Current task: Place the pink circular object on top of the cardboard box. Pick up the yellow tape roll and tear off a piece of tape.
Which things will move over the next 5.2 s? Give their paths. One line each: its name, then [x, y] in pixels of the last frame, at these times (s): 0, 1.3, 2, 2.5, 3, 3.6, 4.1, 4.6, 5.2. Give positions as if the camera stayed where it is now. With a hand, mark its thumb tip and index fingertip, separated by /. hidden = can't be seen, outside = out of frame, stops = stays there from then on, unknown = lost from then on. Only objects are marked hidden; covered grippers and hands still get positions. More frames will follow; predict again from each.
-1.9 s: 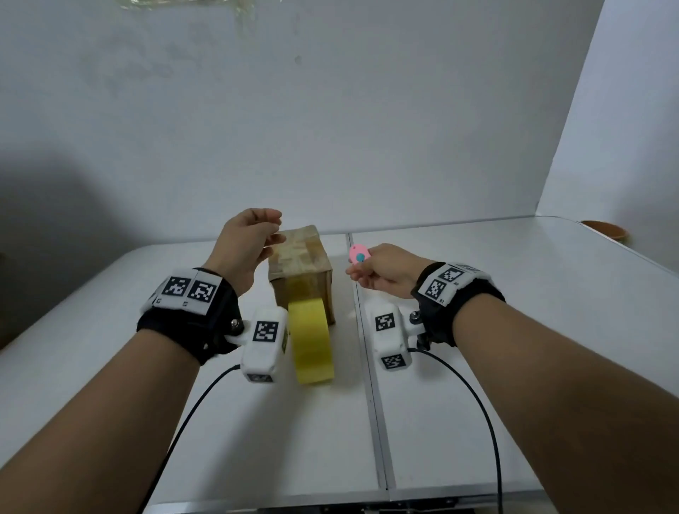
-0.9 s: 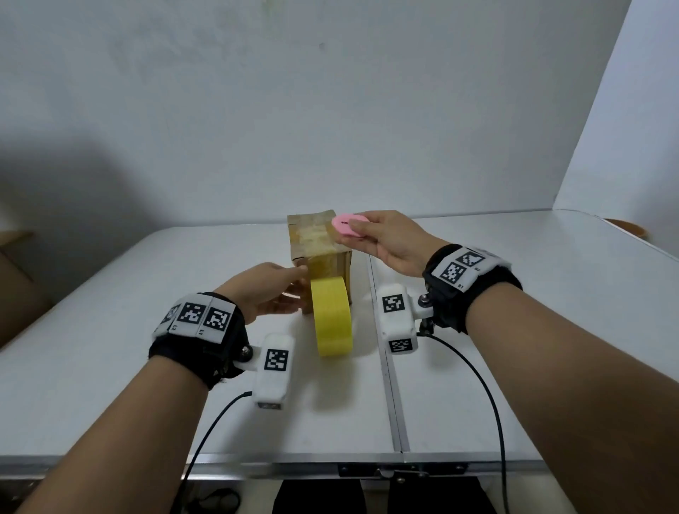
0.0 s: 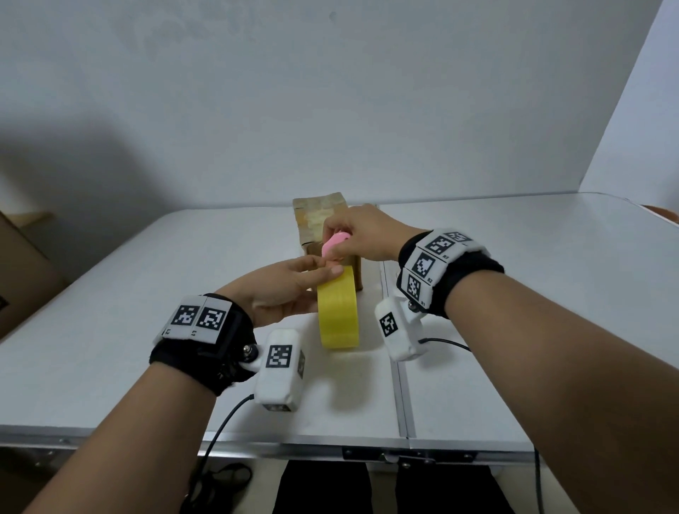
pink oval cutter with blue dot: [336, 246] [334, 246] [331, 252] [338, 243] [331, 235] [328, 198] [323, 217] stops
yellow tape roll: [338, 307] [324, 310] [324, 310] [323, 312] [317, 328] [265, 286] [270, 276] [280, 280] [282, 282]
left hand: [343, 270]/[346, 272] [333, 273]/[341, 275] [332, 274]/[339, 276] [329, 274]/[337, 276] [329, 278]/[335, 291] [261, 249]/[264, 250] [285, 224]/[278, 250] [318, 226]/[295, 262] [322, 231]/[293, 263]
right hand: [328, 255]/[328, 247] [328, 256]/[331, 249] [331, 262]/[330, 259] [340, 257]/[349, 253] [321, 242]/[325, 233] [329, 190]/[325, 193] [325, 207]/[323, 212] [331, 249]/[348, 233] [329, 282]/[339, 241]

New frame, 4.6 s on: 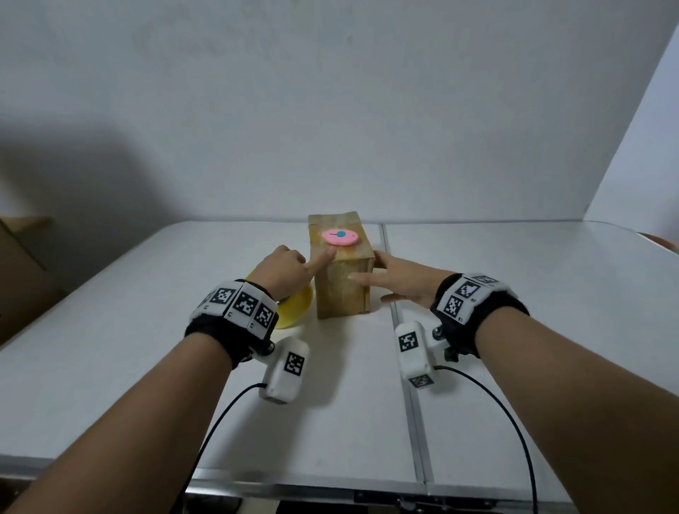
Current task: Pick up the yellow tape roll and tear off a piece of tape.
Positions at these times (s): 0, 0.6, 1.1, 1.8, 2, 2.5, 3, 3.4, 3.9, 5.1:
yellow tape roll: [291, 303] [292, 304] [293, 305] [284, 298] [255, 293] [274, 258] [408, 274] [411, 290] [410, 299] [418, 302]
left hand: [332, 248]/[305, 282] [335, 253]/[302, 284] [335, 253]/[302, 284] [301, 226]/[295, 267] [255, 247]/[257, 256] [275, 200]/[278, 179] [413, 225]/[411, 213] [413, 249]/[415, 238] [414, 260]/[402, 249] [399, 256]/[392, 246]
right hand: [344, 273]/[359, 255] [339, 305]/[349, 262] [325, 299]/[348, 263] [360, 307]/[358, 258] [363, 288]/[353, 254] [400, 250]/[391, 229] [457, 220]/[440, 229] [427, 251]/[423, 252] [420, 255]/[418, 259] [426, 253]/[431, 231]

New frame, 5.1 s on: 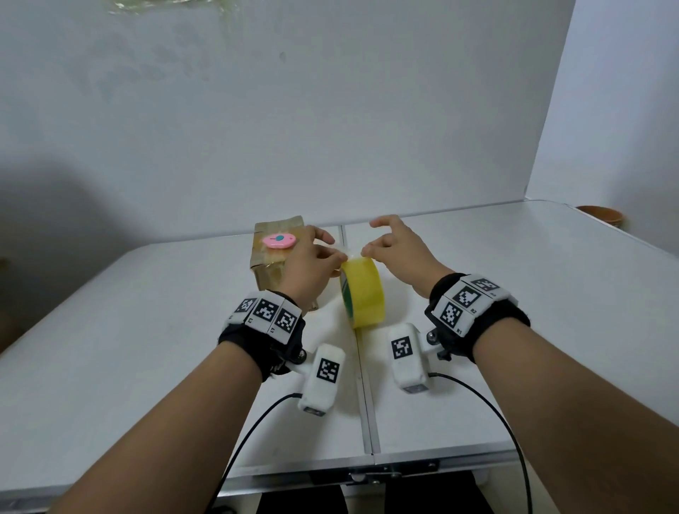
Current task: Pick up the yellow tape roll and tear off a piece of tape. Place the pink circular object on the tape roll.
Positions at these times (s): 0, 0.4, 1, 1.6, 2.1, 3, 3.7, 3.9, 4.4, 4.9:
pink oval cutter with blue dot: [279, 241] [279, 241] [279, 241] [279, 241] [279, 241] [279, 241] [279, 241] [278, 240] [275, 240] [303, 217]
yellow tape roll: [363, 293] [362, 293] [362, 293] [362, 296] [362, 293] [405, 282] [410, 280] [414, 276] [425, 264] [425, 264]
left hand: [341, 253]/[333, 244] [342, 255]/[349, 252] [348, 252]/[349, 248] [348, 255]/[348, 263] [346, 259]/[345, 259] [338, 245]/[343, 239] [336, 228]/[345, 224] [284, 215]/[293, 212] [195, 253]/[203, 244] [237, 219]/[252, 208]
right hand: [364, 246]/[368, 226] [365, 251]/[356, 247] [366, 254]/[357, 249] [357, 256]/[357, 259] [361, 260]/[362, 270] [388, 268]/[404, 274] [376, 259]/[399, 256] [326, 222]/[335, 218] [273, 243]/[291, 240] [299, 219]/[318, 227]

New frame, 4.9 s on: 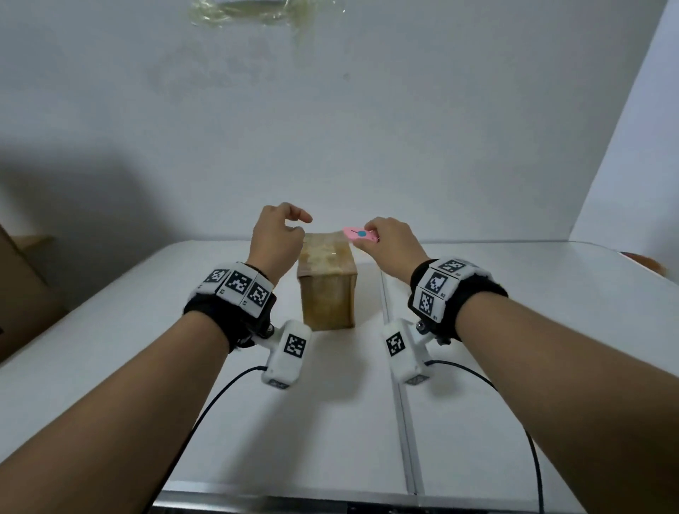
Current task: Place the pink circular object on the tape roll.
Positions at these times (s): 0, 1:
pink oval cutter with blue dot: [361, 234] [465, 299]
left hand: [295, 229]/[311, 220] [426, 270]/[439, 264]
right hand: [354, 235]/[369, 245] [467, 299]/[478, 292]

